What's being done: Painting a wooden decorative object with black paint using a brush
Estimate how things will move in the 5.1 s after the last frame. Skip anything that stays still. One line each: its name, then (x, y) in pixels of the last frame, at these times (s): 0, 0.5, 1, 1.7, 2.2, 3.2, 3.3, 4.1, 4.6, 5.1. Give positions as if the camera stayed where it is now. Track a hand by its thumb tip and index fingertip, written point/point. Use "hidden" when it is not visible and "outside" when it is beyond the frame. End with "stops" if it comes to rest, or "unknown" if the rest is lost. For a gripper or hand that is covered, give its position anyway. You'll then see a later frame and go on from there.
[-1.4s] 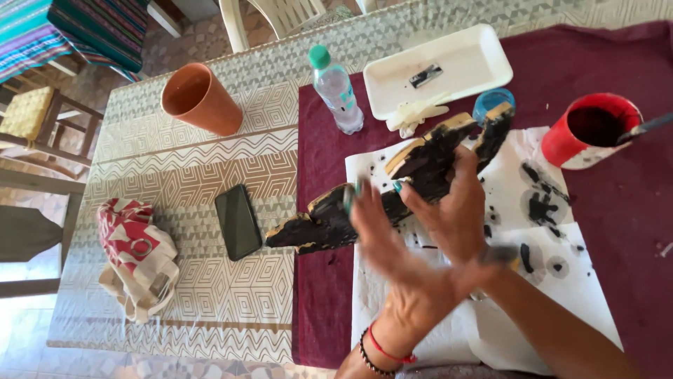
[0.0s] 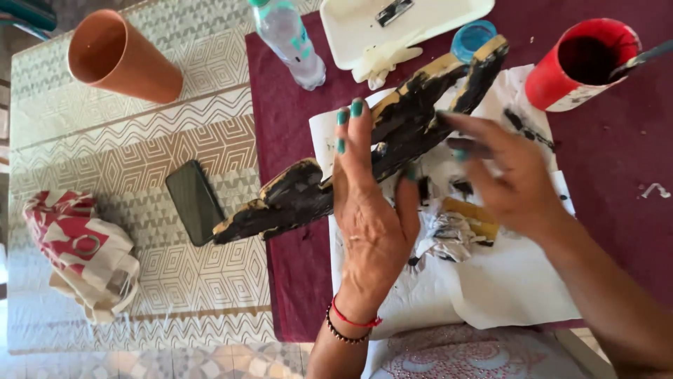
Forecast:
black painted wooden cutout: (368, 158) (362, 150) (367, 144) (363, 148) (350, 147) (361, 148) (360, 148) (334, 184) (342, 182) (347, 180)
left hand: (402, 175)/(346, 141) (362, 153)/(342, 112) (361, 149)/(343, 107) (352, 140)/(364, 105) (344, 126)/(329, 85) (374, 121)/(347, 100) (374, 121)/(346, 98) (371, 171)/(320, 171) (379, 164)/(336, 151) (382, 161)/(331, 154)
right hand: (464, 155)/(445, 119) (471, 176)/(467, 152) (434, 186)/(445, 163) (418, 199)/(430, 173) (401, 217)/(406, 189) (360, 246)/(365, 243) (369, 246)/(368, 241) (435, 198)/(469, 195) (439, 188)/(463, 200) (453, 184)/(484, 188)

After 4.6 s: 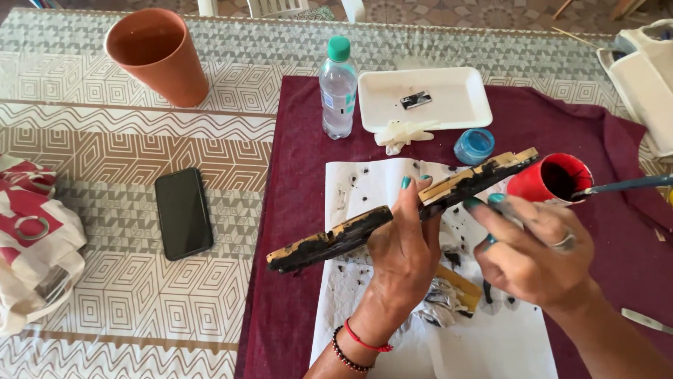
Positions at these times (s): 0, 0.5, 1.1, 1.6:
right hand: (481, 237)/(496, 253) (493, 236)/(522, 244) (456, 213)/(492, 226) (490, 192)/(516, 232)

